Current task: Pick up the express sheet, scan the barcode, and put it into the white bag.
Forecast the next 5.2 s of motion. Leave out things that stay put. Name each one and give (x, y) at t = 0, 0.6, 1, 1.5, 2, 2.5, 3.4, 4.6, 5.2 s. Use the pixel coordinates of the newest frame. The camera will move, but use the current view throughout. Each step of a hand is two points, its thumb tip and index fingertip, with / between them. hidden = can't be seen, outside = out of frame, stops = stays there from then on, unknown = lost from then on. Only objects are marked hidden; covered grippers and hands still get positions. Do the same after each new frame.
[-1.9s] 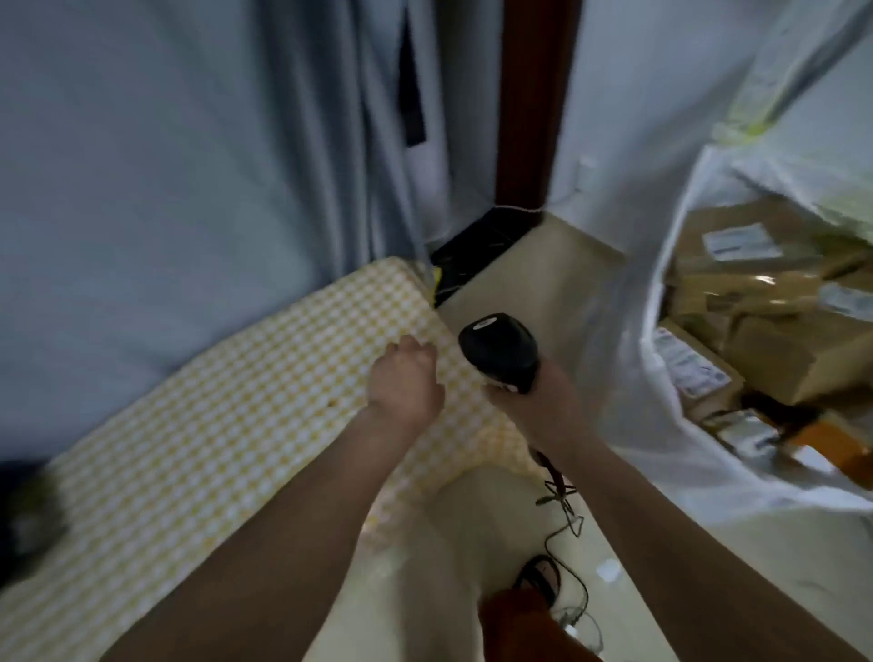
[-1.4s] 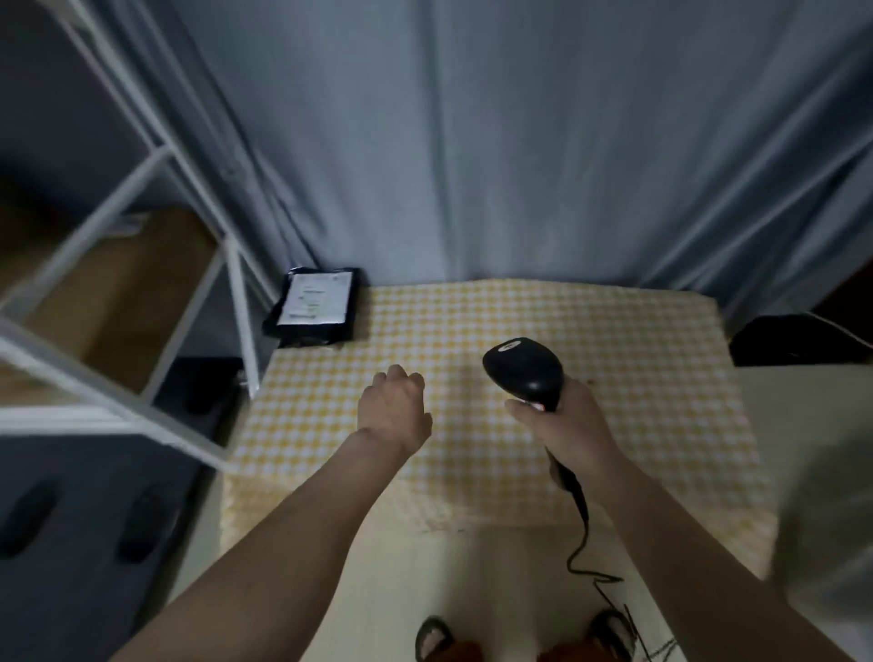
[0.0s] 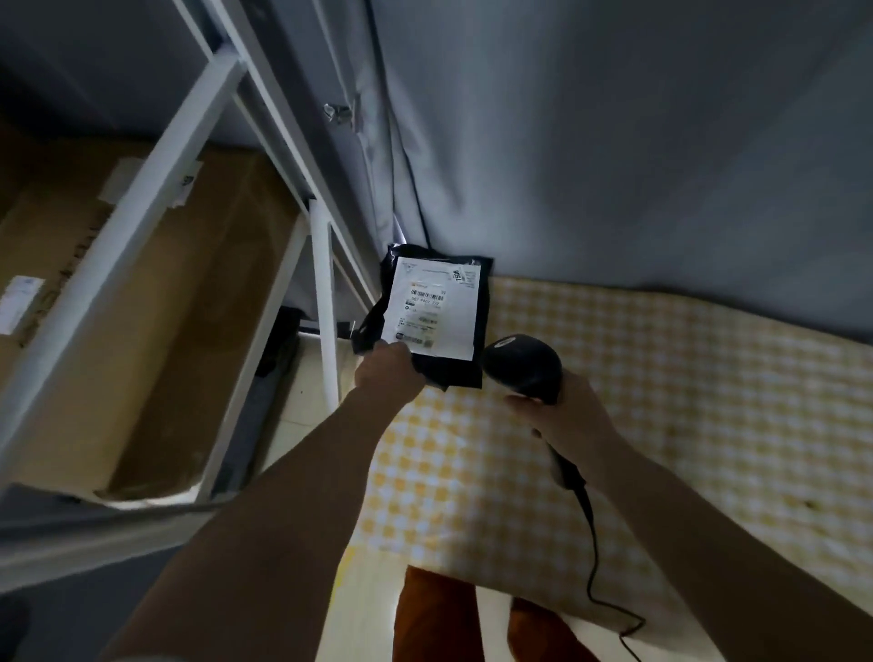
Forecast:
black corded barcode scanner: (531, 374) (485, 352) (493, 356) (589, 376) (805, 437) (844, 455) hidden hidden hidden
large white express envelope: (432, 308) (429, 302) (432, 299) (475, 259) (552, 203) (577, 210) outside hidden hidden
left hand: (417, 376)/(402, 355) (426, 343)/(377, 319) (419, 339)/(408, 327) (462, 340)/(460, 311) (520, 321)/(526, 283) (535, 327)/(540, 290) outside outside unknown
right hand: (509, 403)/(518, 395) (462, 371)/(466, 364) (470, 374)/(473, 366) (539, 395)/(545, 399) (708, 453)/(690, 486) (729, 460)/(711, 469) outside unknown

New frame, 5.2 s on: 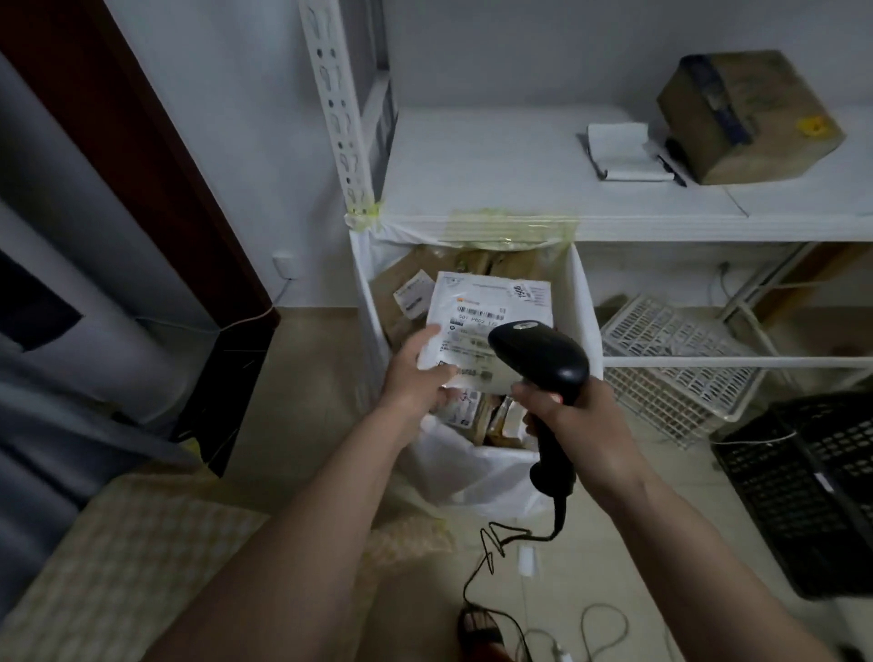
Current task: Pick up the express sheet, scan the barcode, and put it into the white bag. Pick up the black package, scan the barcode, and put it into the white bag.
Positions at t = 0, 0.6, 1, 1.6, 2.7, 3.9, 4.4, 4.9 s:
black corded barcode scanner: (547, 369) (587, 328) (533, 327) (195, 623) hidden hidden hidden hidden
large white express envelope: (484, 329) (517, 285) (508, 288) stops
left hand: (453, 371)/(444, 329) (515, 317)/(515, 303) (467, 348)/(475, 352) outside unknown
right hand: (516, 389)/(524, 399) (563, 344)/(564, 343) (513, 347)/(512, 344) outside unknown

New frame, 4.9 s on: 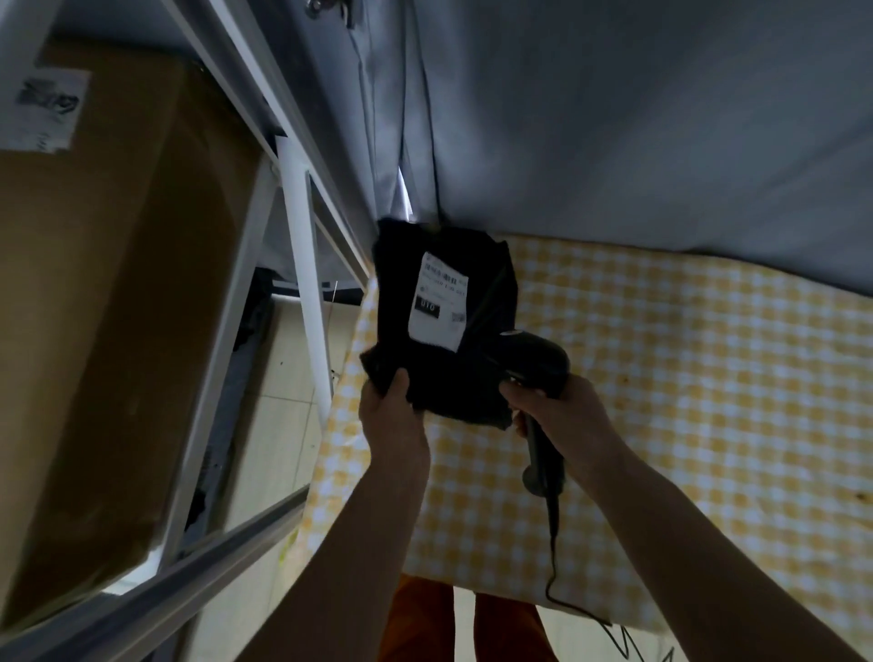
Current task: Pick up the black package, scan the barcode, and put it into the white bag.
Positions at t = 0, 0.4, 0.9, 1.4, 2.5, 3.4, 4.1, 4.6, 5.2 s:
black corded barcode scanner: (535, 370) (532, 391) (589, 408) outside hidden hidden hidden hidden hidden
black package labeled 010: (442, 322) (450, 341) (470, 346) (563, 236) (776, 263) outside hidden hidden hidden
left hand: (407, 376)/(398, 359) (421, 364)/(396, 378) (479, 402)/(463, 380) (611, 409)/(604, 345) outside outside unknown
right hand: (503, 389)/(510, 397) (500, 409)/(509, 419) (545, 425)/(552, 432) outside unknown

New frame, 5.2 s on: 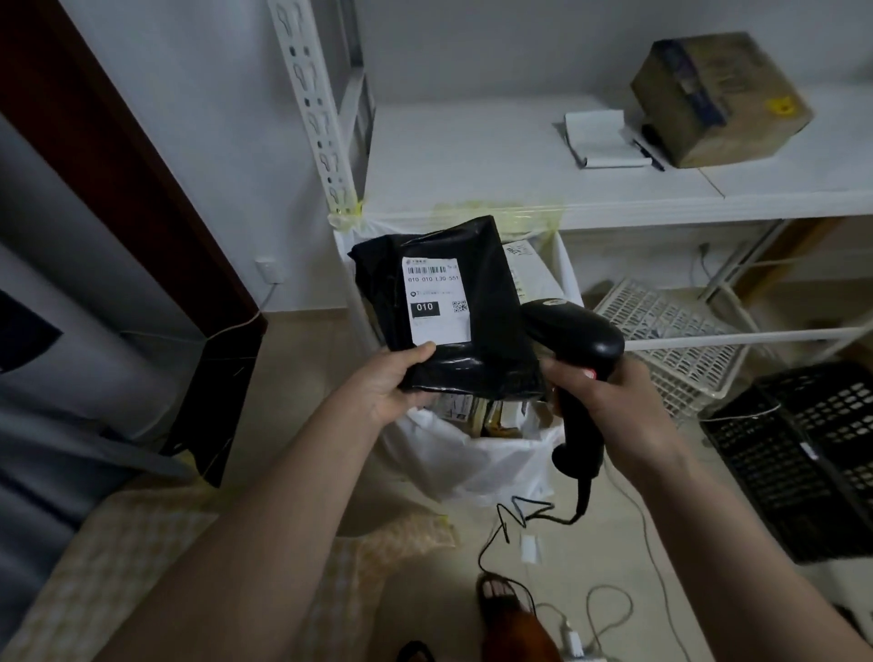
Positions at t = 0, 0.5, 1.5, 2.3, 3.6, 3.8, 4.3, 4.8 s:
black corded barcode scanner: (580, 347) (614, 291) (510, 299) outside hidden hidden hidden hidden
black package labeled 010: (450, 308) (549, 248) (523, 258) hidden hidden hidden hidden hidden
left hand: (441, 352)/(439, 343) (532, 292)/(533, 295) (428, 335)/(422, 342) outside unknown
right hand: (542, 364)/(547, 368) (590, 307)/(590, 309) (493, 323)/(489, 321) outside unknown

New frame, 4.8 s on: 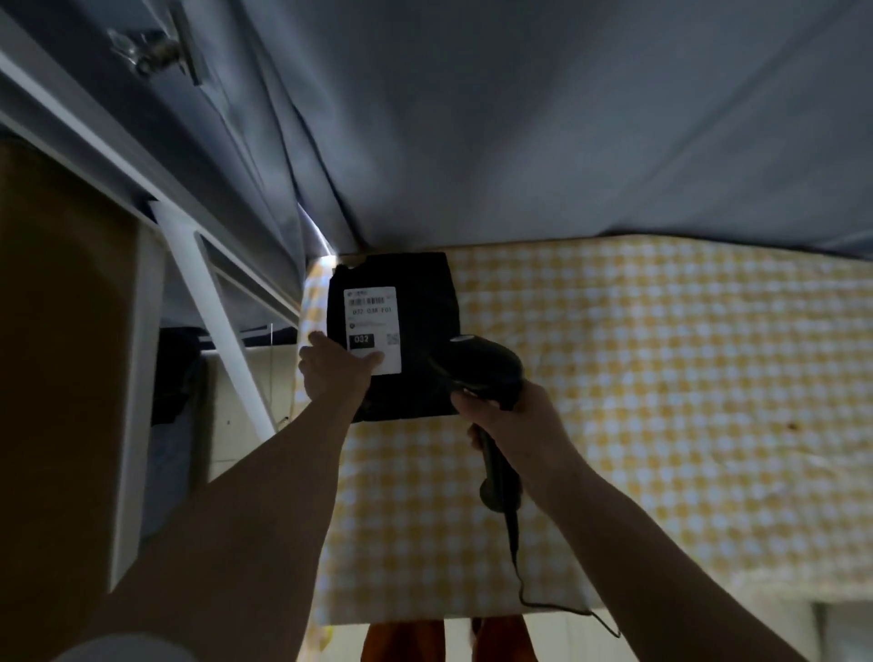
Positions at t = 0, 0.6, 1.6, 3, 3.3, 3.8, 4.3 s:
black corded barcode scanner: (486, 375) (587, 425) hidden hidden hidden hidden hidden
black package labeled 032: (393, 333) (466, 386) hidden hidden hidden hidden hidden
left hand: (382, 355)/(324, 345) (467, 424)/(441, 391) (800, 448)/(805, 319) (768, 405)/(777, 285) (730, 383)/(688, 262) outside outside
right hand: (455, 398)/(459, 393) (548, 451)/(551, 465) unknown

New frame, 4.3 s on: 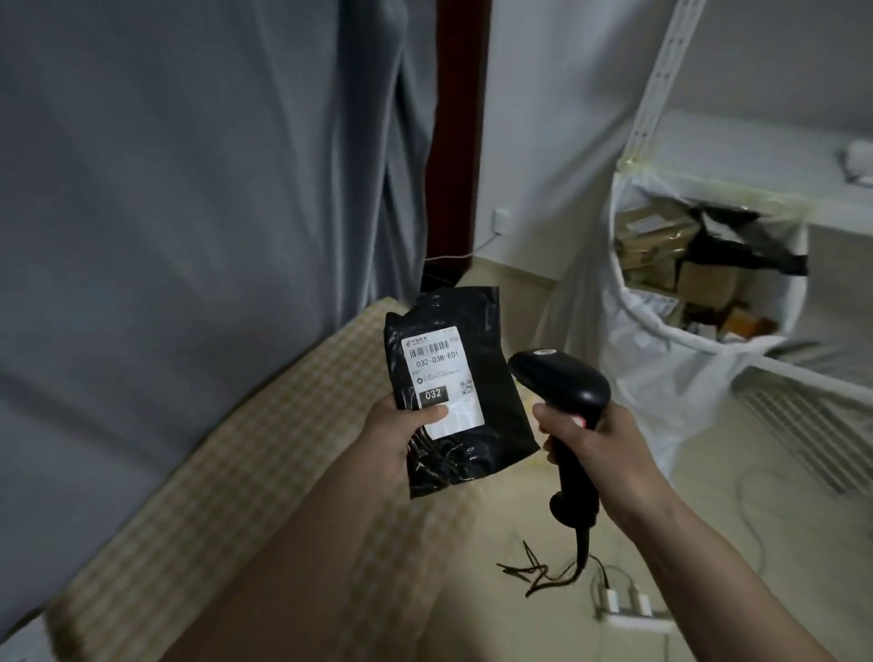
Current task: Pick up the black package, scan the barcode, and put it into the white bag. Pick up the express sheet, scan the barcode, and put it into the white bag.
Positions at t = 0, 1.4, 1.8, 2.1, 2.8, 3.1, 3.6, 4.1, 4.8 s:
black corded barcode scanner: (569, 390) (808, 212) (834, 219) (817, 216) (586, 222) (458, 318) (231, 585) (54, 628) outside
black package labeled 032: (454, 390) (771, 136) (802, 172) (814, 158) (738, 194) hidden hidden hidden hidden
left hand: (448, 421)/(442, 396) (698, 205)/(692, 203) (726, 225)/(706, 214) (726, 220)/(710, 207) (502, 281)/(487, 278) (374, 421)/(354, 420) outside outside outside
right hand: (534, 410)/(539, 416) (779, 220)/(777, 225) (807, 224)/(804, 230) (793, 222)/(792, 225) (573, 242)/(581, 246) (452, 348)/(466, 361) (230, 647)/(252, 641) outside outside

